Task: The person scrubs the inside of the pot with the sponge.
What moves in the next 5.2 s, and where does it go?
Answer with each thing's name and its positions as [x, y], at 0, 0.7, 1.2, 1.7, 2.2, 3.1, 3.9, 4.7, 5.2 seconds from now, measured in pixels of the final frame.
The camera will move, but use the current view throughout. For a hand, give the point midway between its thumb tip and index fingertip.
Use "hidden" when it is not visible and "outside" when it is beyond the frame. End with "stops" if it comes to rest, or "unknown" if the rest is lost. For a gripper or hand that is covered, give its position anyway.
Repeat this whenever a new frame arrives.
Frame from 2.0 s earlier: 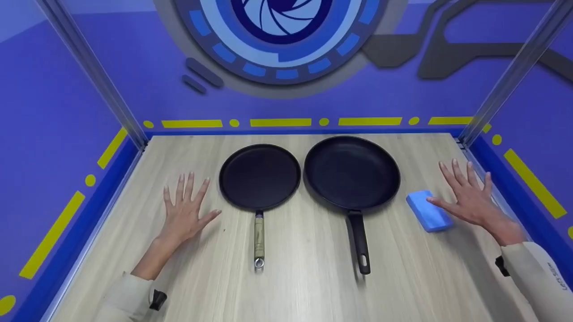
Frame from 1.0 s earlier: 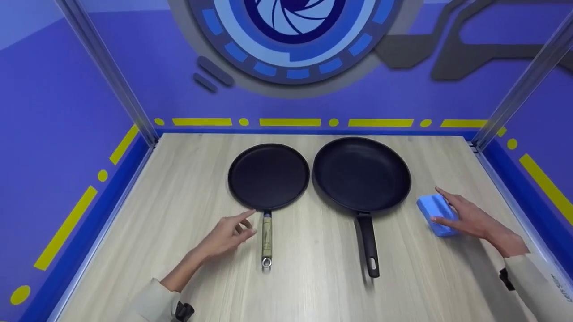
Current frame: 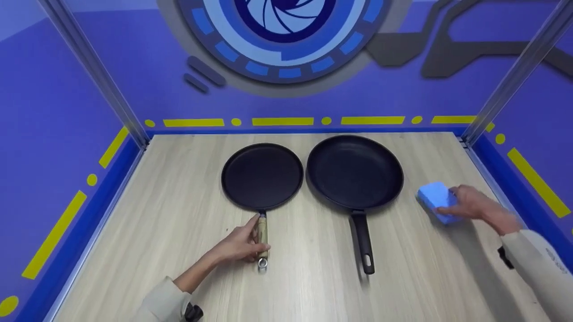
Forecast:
blue sponge: [439, 202] [389, 159] [323, 163] [285, 180] [269, 191] [258, 191] [258, 196] [246, 184] [243, 177]
right hand: [446, 204] [399, 164] [332, 167] [293, 182] [278, 191] [267, 193] [266, 199] [254, 188] [251, 181]

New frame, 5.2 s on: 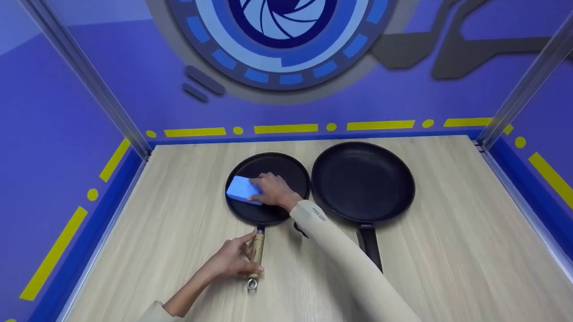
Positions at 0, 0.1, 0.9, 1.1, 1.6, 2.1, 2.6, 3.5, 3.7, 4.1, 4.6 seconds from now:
blue sponge: [244, 190] [244, 188] [259, 170] [271, 167] [284, 172] [284, 183] [280, 193] [260, 207] [260, 207] [254, 202] [245, 186]
right hand: [253, 192] [252, 190] [267, 175] [277, 175] [293, 182] [294, 193] [290, 200] [271, 211] [270, 211] [264, 206] [253, 190]

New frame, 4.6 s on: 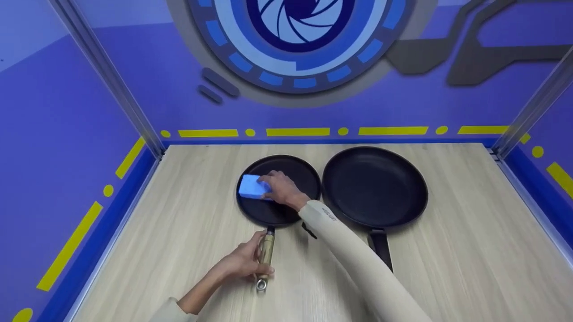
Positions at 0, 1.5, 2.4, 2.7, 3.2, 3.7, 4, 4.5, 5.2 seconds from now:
blue sponge: [256, 187] [301, 181] [283, 200] [275, 203] [268, 208] [269, 208] [265, 205] [257, 185] [281, 178]
right hand: [264, 192] [303, 191] [290, 209] [283, 208] [278, 212] [280, 211] [275, 208] [266, 190] [291, 185]

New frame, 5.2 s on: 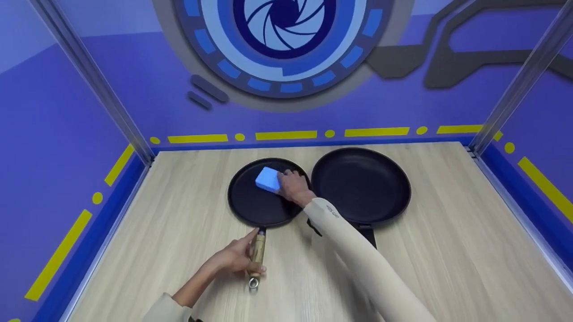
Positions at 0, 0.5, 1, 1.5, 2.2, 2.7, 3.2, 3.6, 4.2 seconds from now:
blue sponge: [271, 181] [260, 206] [253, 204] [248, 184] [256, 183] [256, 207] [259, 193] [270, 171] [266, 187]
right hand: [281, 187] [271, 211] [263, 207] [257, 187] [265, 189] [265, 212] [270, 197] [279, 174] [276, 193]

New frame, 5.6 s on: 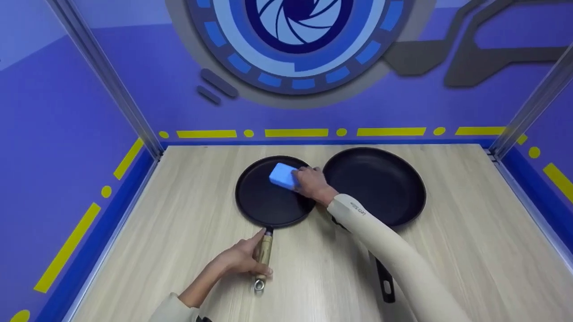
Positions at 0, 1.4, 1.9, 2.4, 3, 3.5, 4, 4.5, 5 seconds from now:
blue sponge: [286, 176] [281, 210] [291, 196] [294, 175] [291, 176] [284, 201] [279, 206] [286, 180] [288, 173]
right hand: [296, 184] [294, 211] [303, 200] [306, 187] [303, 190] [295, 208] [290, 210] [297, 190] [297, 184]

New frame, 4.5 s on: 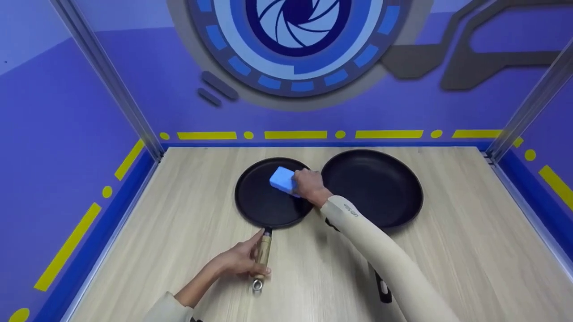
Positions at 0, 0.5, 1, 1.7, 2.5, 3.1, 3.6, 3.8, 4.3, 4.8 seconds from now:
blue sponge: [286, 182] [287, 174] [263, 206] [282, 182] [277, 191] [274, 210] [274, 183] [280, 175] [283, 170] [264, 188]
right hand: [296, 191] [296, 185] [279, 217] [295, 188] [290, 199] [286, 212] [286, 188] [290, 181] [290, 178] [276, 194]

